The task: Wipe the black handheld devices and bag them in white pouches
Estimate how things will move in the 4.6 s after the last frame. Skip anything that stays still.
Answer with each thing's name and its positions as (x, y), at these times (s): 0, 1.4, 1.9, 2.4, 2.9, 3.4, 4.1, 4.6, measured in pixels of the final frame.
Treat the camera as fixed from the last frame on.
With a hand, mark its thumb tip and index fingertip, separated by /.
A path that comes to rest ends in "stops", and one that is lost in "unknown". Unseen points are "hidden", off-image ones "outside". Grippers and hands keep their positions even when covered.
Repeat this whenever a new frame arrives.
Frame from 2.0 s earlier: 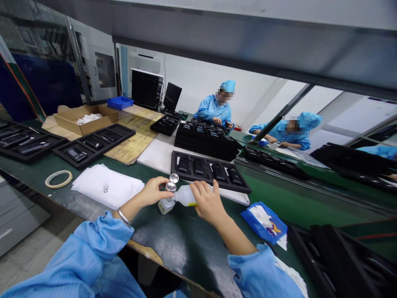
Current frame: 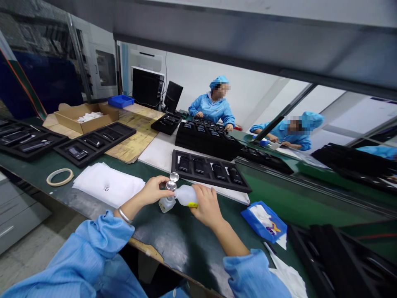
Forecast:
white plastic bottle with yellow label: (188, 196) (206, 205) (205, 200) (205, 205) stops
left hand: (174, 194)/(173, 184) (171, 202)/(170, 193) unknown
right hand: (194, 204)/(191, 187) (197, 213)/(219, 199) (194, 207)/(213, 192) (208, 222)/(222, 218) (170, 205)/(180, 190) (169, 203)/(171, 188) (171, 205)/(173, 185) (172, 206)/(174, 189)

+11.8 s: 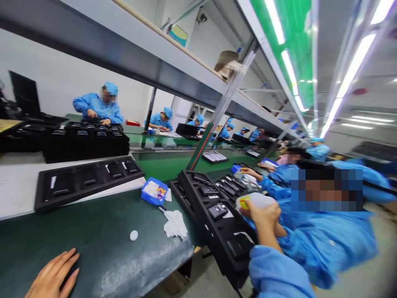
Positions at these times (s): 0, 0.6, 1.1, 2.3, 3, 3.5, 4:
white plastic bottle with yellow label: (256, 204) (228, 169) stops
white bottle cap: (133, 235) (133, 235) (133, 235) (182, 224) (191, 275) (140, 237) (102, 232)
right hand: (245, 199)/(265, 197) (138, 241)/(147, 222) (123, 232)/(137, 213) (182, 224)/(185, 222) (194, 271)/(191, 277) (140, 238)/(142, 229) (105, 233)/(107, 224)

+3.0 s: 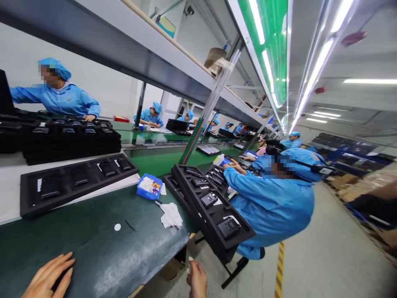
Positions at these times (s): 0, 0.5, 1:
white bottle cap: (190, 261) (141, 232) (102, 232)
right hand: (192, 257)/(190, 263) (141, 233)/(142, 225) (104, 232)/(106, 223)

